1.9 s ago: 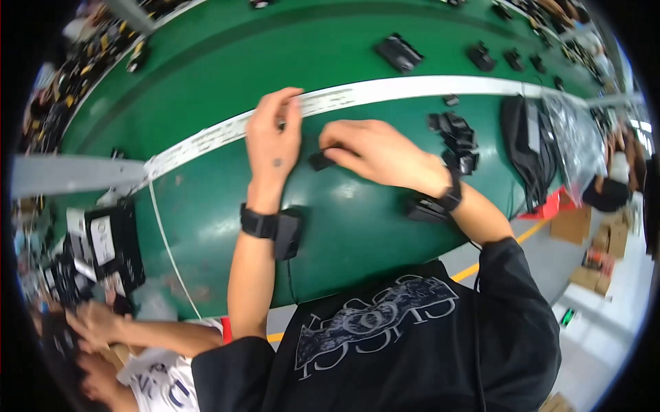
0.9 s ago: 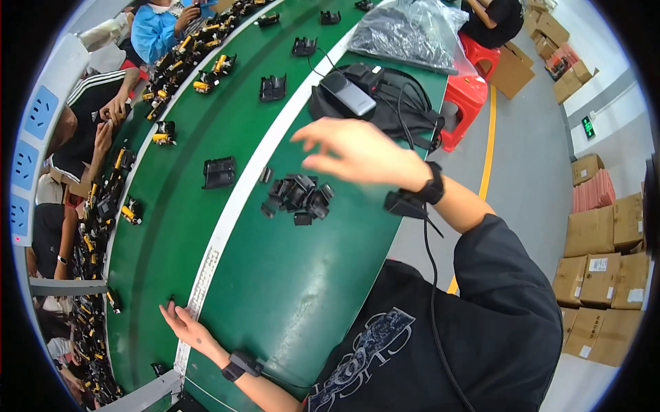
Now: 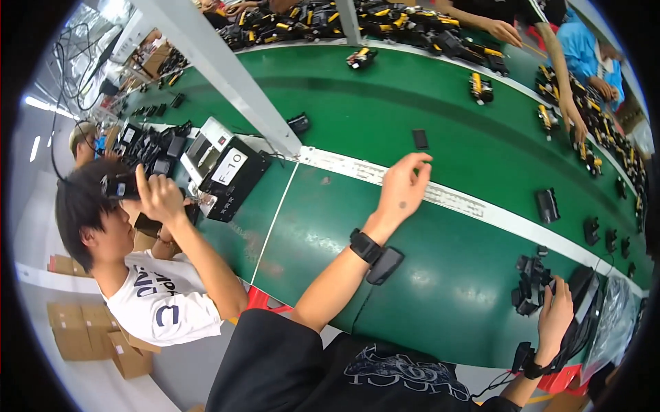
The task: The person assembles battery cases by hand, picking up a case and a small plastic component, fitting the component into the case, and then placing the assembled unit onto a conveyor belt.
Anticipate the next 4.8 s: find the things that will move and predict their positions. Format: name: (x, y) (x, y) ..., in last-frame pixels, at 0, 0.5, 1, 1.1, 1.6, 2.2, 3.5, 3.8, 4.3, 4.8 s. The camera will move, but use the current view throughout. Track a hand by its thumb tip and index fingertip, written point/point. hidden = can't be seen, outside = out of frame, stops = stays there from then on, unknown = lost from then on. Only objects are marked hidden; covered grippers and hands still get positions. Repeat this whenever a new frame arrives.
black battery case: (298, 125) (298, 125) (298, 125) (298, 125) (315, 125) (421, 166) (437, 191) (434, 189) (471, 165) (471, 165)
small black plastic component: (552, 286) (450, 225) (460, 213) (458, 214) (441, 210) (457, 198) (441, 195) hidden hidden hidden
small black plastic component: hidden hidden hidden hidden (432, 212) (432, 212) (432, 212) (432, 212) (432, 212) (413, 209)
left hand: (426, 167)/(426, 157) (436, 175)/(436, 172) (452, 195)/(448, 189) (444, 187)/(443, 177) (319, 143)/(317, 128) (423, 188)/(419, 178) (433, 208)/(436, 186) (436, 208)/(437, 188) (420, 162)/(419, 150) (422, 167)/(422, 165)
right hand: (549, 288)/(555, 281) (441, 231)/(449, 223) (445, 211)/(450, 207) (443, 211)/(449, 210) (444, 209)/(440, 204) (459, 203)/(457, 194) (448, 191)/(447, 188) (450, 192)/(449, 184) (441, 228)/(447, 206) (423, 219)/(426, 215)

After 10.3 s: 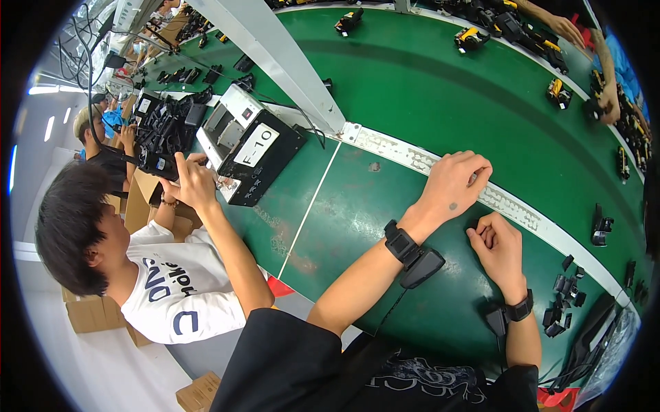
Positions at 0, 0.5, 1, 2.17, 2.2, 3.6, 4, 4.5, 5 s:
black battery case: (328, 87) (328, 87) (328, 87) (355, 93) (359, 93) (527, 232) (523, 225) (572, 187) (572, 187)
small black plastic component: hidden hidden hidden (468, 217) (468, 214) (508, 220) (508, 215) hidden hidden
left hand: (485, 171)/(484, 170) (486, 171)/(484, 170) (486, 171)/(484, 170) (351, 111)/(356, 94) (355, 110)/(359, 92) (496, 234)/(508, 208) (499, 226)/(510, 206) (489, 186)/(495, 154) (498, 188)/(500, 176)
right hand: (469, 232)/(482, 232) (470, 232)/(481, 232) (470, 232)/(481, 231) (464, 226)/(471, 215) (464, 224)/(471, 211) (516, 220)/(520, 216) (519, 211)/(518, 206) (569, 223)/(579, 210) (569, 273)/(577, 270)

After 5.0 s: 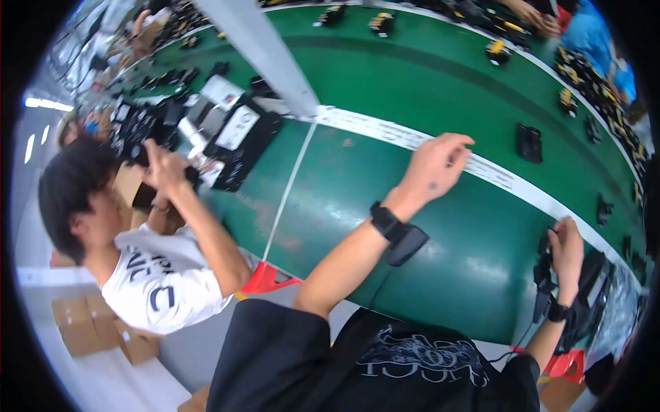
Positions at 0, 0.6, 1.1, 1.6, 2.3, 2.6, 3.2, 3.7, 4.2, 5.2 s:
black battery case: hidden hidden (302, 83) (302, 83) (302, 83) (302, 83) (302, 83) (302, 83) (302, 83) (453, 165)
small black plastic component: hidden hidden hidden (480, 192) (479, 190) hidden hidden hidden (449, 217) (473, 200)
left hand: (465, 153)/(466, 142) (461, 119)/(460, 120) (481, 142)/(478, 143) (481, 143)/(477, 144) (479, 146)/(477, 145) (459, 138)/(459, 132) (445, 110)/(447, 111) (461, 129)/(461, 132) (353, 98)/(345, 76) (448, 189)/(448, 173)
right hand: (551, 231)/(558, 227) (461, 166)/(463, 164) (468, 187)/(466, 175) (466, 185)/(465, 174) (463, 183)/(464, 174) (445, 178)/(446, 167) (549, 188)/(554, 223) (510, 264)/(523, 258) (453, 220)/(456, 217) (486, 214)/(493, 209)

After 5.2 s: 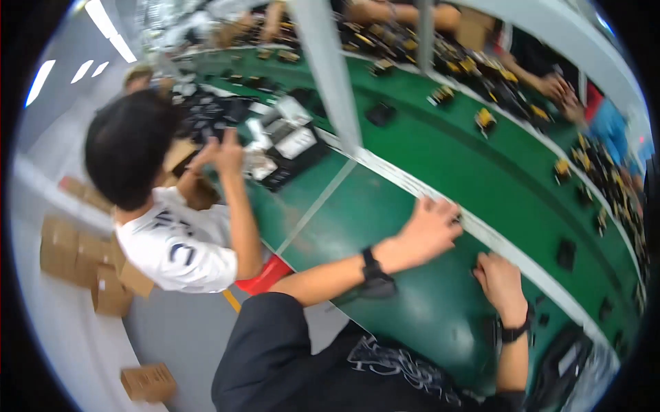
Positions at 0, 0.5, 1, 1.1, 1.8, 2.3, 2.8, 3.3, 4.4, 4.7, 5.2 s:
black battery case: (454, 218) (470, 238) (464, 246) (463, 246) (463, 245) (464, 245) (567, 248) stops
black battery case: (381, 113) (381, 113) (381, 113) (381, 113) (381, 113) (381, 113) (407, 122) hidden (466, 257) (465, 256) (462, 249)
small black plastic component: hidden hidden hidden hidden hidden hidden hidden (527, 305) (467, 265) (467, 264) hidden
left hand: (447, 240)/(450, 227) (451, 257)/(461, 244) (451, 264)/(467, 232) (451, 264)/(467, 232) (451, 262)/(463, 244) (452, 258)/(463, 245) (410, 141)/(407, 123) (445, 189)/(432, 184) (451, 273)/(465, 253) (453, 275)/(466, 256) (454, 262)/(467, 232)
right hand: (475, 269)/(482, 265) (475, 252)/(481, 245) (473, 249)/(474, 245) (472, 249)/(473, 244) (473, 252)/(476, 248) (470, 249)/(472, 245) (544, 268)/(550, 263) (525, 306)/(534, 300) (469, 266)/(473, 260) (468, 265)/(476, 260) (468, 266)/(472, 255)

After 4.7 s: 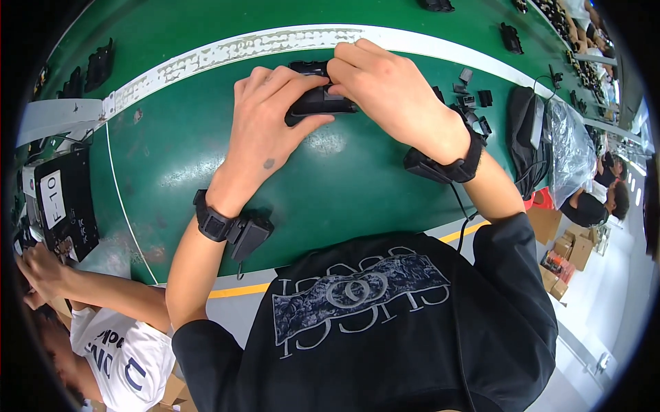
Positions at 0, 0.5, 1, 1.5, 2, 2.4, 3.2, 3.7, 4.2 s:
black battery case: (320, 91) (307, 85) outside stops
black battery case: (99, 66) (99, 66) (112, 49) (350, 67) (344, 71) (344, 76) (348, 81) (351, 81) outside
small black plastic component: hidden hidden (424, 95) (412, 95) (402, 94) (402, 95) (364, 80) (367, 82) hidden
left hand: (326, 119)/(323, 84) (313, 103)/(299, 56) (134, 45)/(127, 33) (337, 101)/(346, 76) (339, 103)/(338, 68) (342, 106)/(343, 68) (350, 111)/(350, 69) (349, 104)/(349, 55) (127, 54)/(115, 46)
right hand: (336, 93)/(343, 80) (337, 92)/(331, 76) (427, 70)/(436, 50) (411, 102)/(423, 87) (411, 95)/(407, 83) (406, 89)/(395, 87) (380, 84)/(370, 74) (374, 80)/(363, 69) (433, 31)/(441, 27)

